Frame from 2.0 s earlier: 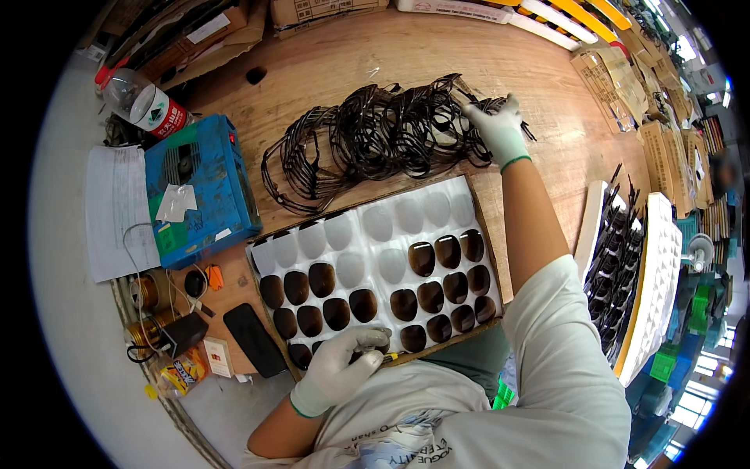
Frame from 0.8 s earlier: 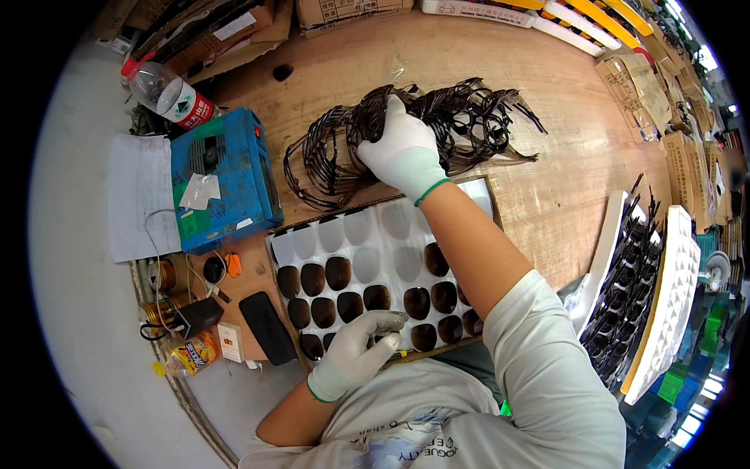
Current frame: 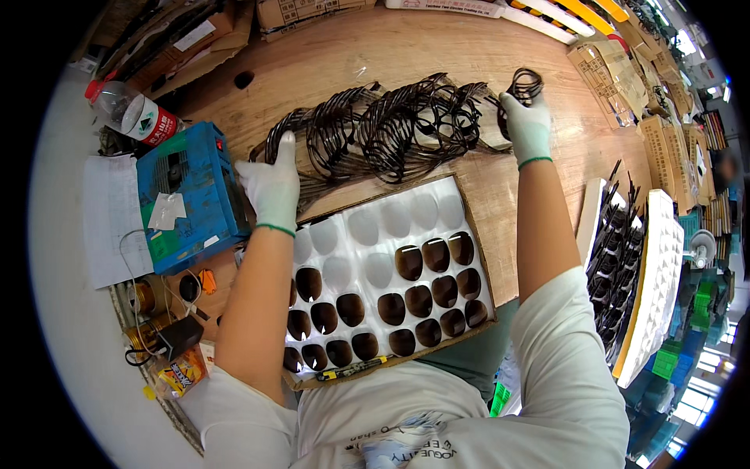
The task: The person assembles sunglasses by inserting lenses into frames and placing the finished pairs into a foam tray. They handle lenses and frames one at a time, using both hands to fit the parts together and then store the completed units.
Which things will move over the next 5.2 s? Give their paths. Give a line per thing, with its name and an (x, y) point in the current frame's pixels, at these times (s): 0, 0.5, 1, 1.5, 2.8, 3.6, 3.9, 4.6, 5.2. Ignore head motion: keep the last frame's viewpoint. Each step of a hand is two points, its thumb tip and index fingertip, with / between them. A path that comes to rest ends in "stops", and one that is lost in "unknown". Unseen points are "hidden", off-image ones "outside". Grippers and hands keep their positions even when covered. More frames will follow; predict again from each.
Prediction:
small bunch of dark sunglass frames: (519, 100) (481, 104) (482, 104) (478, 106) (479, 128) stops
dark sunglasses frame: hidden hidden (282, 168) (244, 188) (348, 356) (361, 407) (350, 411) (336, 411) (433, 399)
brown tinted lens: (308, 284) (308, 284) (308, 284) (308, 284) (322, 304) (356, 425) (345, 426) (334, 422) (438, 411)
left hand: (292, 137)/(236, 165) (307, 163)/(271, 122) (303, 183)/(280, 176) (245, 179)/(249, 173) (348, 390)/(350, 382) (356, 427)/(361, 414) (349, 430)/(347, 420) (329, 424)/(337, 412) (420, 379)/(416, 353)
right hand: (499, 90)/(517, 88) (458, 118)/(489, 93) (456, 118)/(487, 101) (458, 116)/(488, 98) (327, 300)/(332, 286) (379, 407)/(365, 384) (373, 411)/(361, 404) (352, 426)/(361, 417) (446, 411)/(444, 396)

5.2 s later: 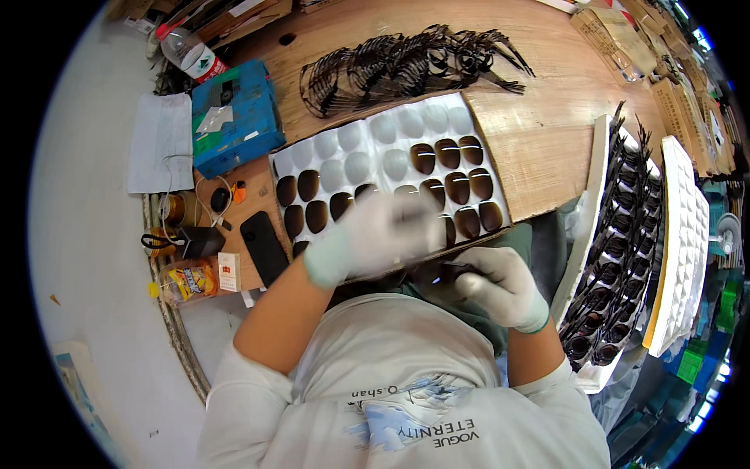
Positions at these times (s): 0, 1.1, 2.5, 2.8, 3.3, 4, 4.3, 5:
dark sunglasses frame: (443, 274) (383, 275) (383, 288) (385, 289) (386, 282) (413, 282) (441, 268) (530, 165)
brown tinted lens: (445, 274) (340, 313) hidden hidden hidden hidden hidden hidden
brown tinted lens: (423, 158) hidden (345, 305) (339, 305) (343, 297) (394, 288) (430, 260) hidden
left hand: (429, 242)/(426, 221) (298, 257)/(283, 234) (314, 319)/(331, 302) (310, 313)/(324, 305) (319, 306)/(324, 304) (379, 317)/(370, 288) (403, 275)/(402, 254) (293, 72)/(276, 79)
right hand: (457, 290)/(456, 277) (367, 312)/(370, 293) (350, 334)/(351, 322) (348, 326)/(347, 322) (349, 325)/(354, 320) (392, 315)/(405, 306) (448, 304)/(439, 282) (327, 202)/(320, 184)

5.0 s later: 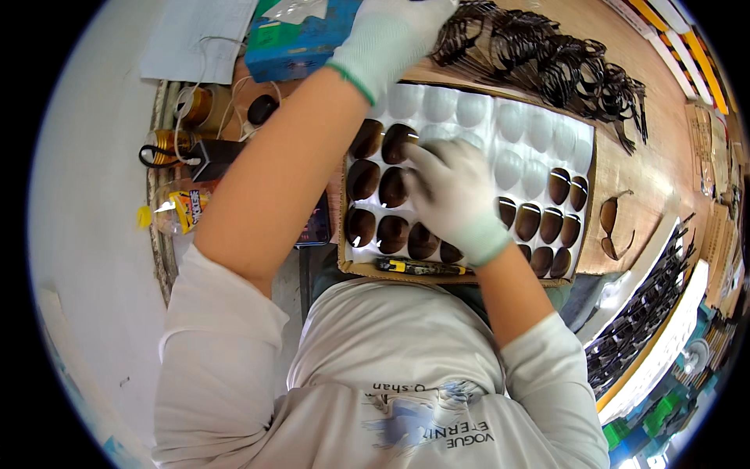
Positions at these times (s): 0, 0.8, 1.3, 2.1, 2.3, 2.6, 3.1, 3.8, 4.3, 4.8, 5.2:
dark sunglasses frame: (443, 29) (453, 298) (444, 334) (476, 347) (503, 341) (551, 351) (613, 311) (511, 340) (486, 355) (495, 370) (454, 321)
brown tinted lens: (366, 138) (472, 292) (463, 319) (500, 330) (512, 321) (549, 345) (585, 317) hidden hidden hidden hidden
brown tinted lens: (559, 185) (559, 185) (559, 185) (559, 185) (559, 185) (559, 185) (572, 197) (516, 338) (489, 356) (496, 375) (453, 321)
left hand: outside (422, 330)/(436, 298) (420, 362)/(426, 340) (450, 371)/(466, 346) (480, 363)/(507, 339) (539, 367)/(559, 345) (576, 221)/(575, 197) (495, 353)/(496, 329) (467, 384)/(456, 361) (471, 385)/(468, 359) (447, 334)/(456, 323)
right hand: (413, 175)/(414, 151) (469, 316)/(487, 287) (483, 352)/(455, 331) (485, 378)/(489, 348) (506, 361)/(504, 338) (555, 371)/(570, 350) (588, 333)/(630, 298) (523, 378)/(497, 344) (489, 390)/(478, 367) (489, 425)/(486, 388) (458, 355)/(464, 349)

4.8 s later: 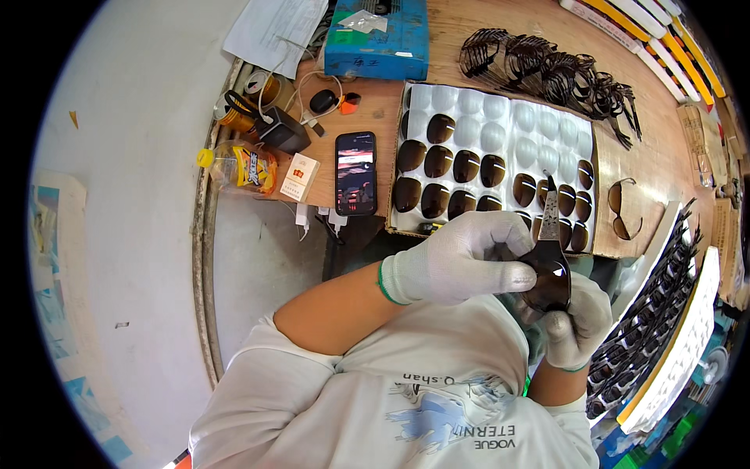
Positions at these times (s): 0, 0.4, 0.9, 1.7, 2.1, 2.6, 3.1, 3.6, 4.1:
dark sunglasses frame: (544, 276) (497, 249) (473, 249) (523, 254) (612, 212) (613, 215) stops
dark sunglasses frame: hidden hidden hidden hidden hidden (471, 58) (465, 27) (506, 218) (516, 261)
brown tinted lens: (546, 276) (497, 247) (473, 248) (526, 251) hidden hidden hidden hidden hidden
brown tinted lens: (441, 129) (441, 129) (441, 129) (441, 129) (441, 129) (441, 129) (479, 162) (532, 216) (531, 254)
left hand: (527, 280)/(518, 264) (496, 248)/(500, 247) (470, 258)/(473, 251) (522, 271)/(511, 255) (487, 228)/(490, 215) (467, 50)/(450, 47) (476, 23)/(466, 36) (478, 215)/(477, 205) (504, 282)/(508, 271)
right hand: (554, 314)/(537, 305) (506, 279)/(510, 276) (479, 275)/(483, 266) (519, 283)/(519, 253) (608, 217)/(613, 212) (607, 219)/(615, 209) (443, 145)/(449, 133) (533, 229)/(541, 213) (549, 258)/(525, 264)

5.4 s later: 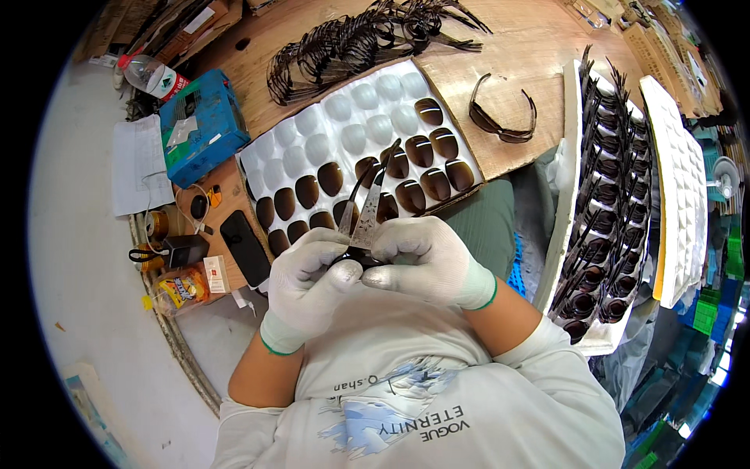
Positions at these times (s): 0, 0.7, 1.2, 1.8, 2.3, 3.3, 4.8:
dark sunglasses frame: (361, 256) (341, 253) (456, 207) (461, 171) (374, 223) (332, 264) (309, 288)
brown tinted lens: (363, 258) (345, 243) (471, 202) (462, 208) hidden hidden hidden
brown tinted lens: (429, 111) (429, 111) (429, 111) (427, 110) (371, 214) (326, 255) (295, 281)
left hand: (355, 271)/(354, 258) (342, 279)/(334, 249) (451, 172)/(443, 151) (435, 116)/(411, 105) (351, 238)/(344, 222) (310, 261)/(327, 254) (304, 321)/(309, 294)
right hand: (371, 282)/(376, 269) (361, 264)/(352, 259) (465, 232)/(471, 208) (456, 235)/(461, 166) (386, 268)/(382, 246) (352, 281)/(350, 276) (346, 312)/(340, 294)

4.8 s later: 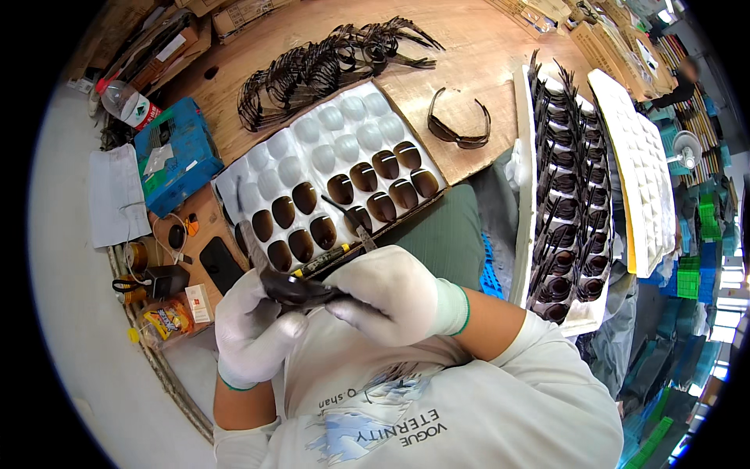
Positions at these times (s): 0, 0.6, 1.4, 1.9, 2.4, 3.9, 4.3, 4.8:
dark sunglasses frame: (455, 137) (455, 137) (446, 136) (447, 137) (534, 312) hidden hidden hidden
dark sunglasses frame: (454, 140) (454, 140) (444, 136) (444, 137) (532, 312) hidden hidden hidden
dark sunglasses frame: (302, 291) (352, 272) (444, 135) (444, 136) (526, 313) hidden hidden hidden
brown tinted lens: (287, 287) (360, 263) hidden hidden hidden hidden hidden hidden
left hand: (303, 319)/(303, 296) (342, 287)/(340, 269) (359, 236)/(359, 218) (364, 253)/(367, 234) (423, 268)/(429, 254) (432, 281)/(436, 274) (438, 274)/(440, 269) (439, 266)/(439, 259)
right hand: (339, 312)/(331, 295) (367, 290)/(341, 265) (453, 144)/(450, 134) (446, 144)/(446, 138) (526, 317)/(536, 302) (560, 302)/(602, 297) (564, 300)/(602, 299) (627, 248)/(640, 241)

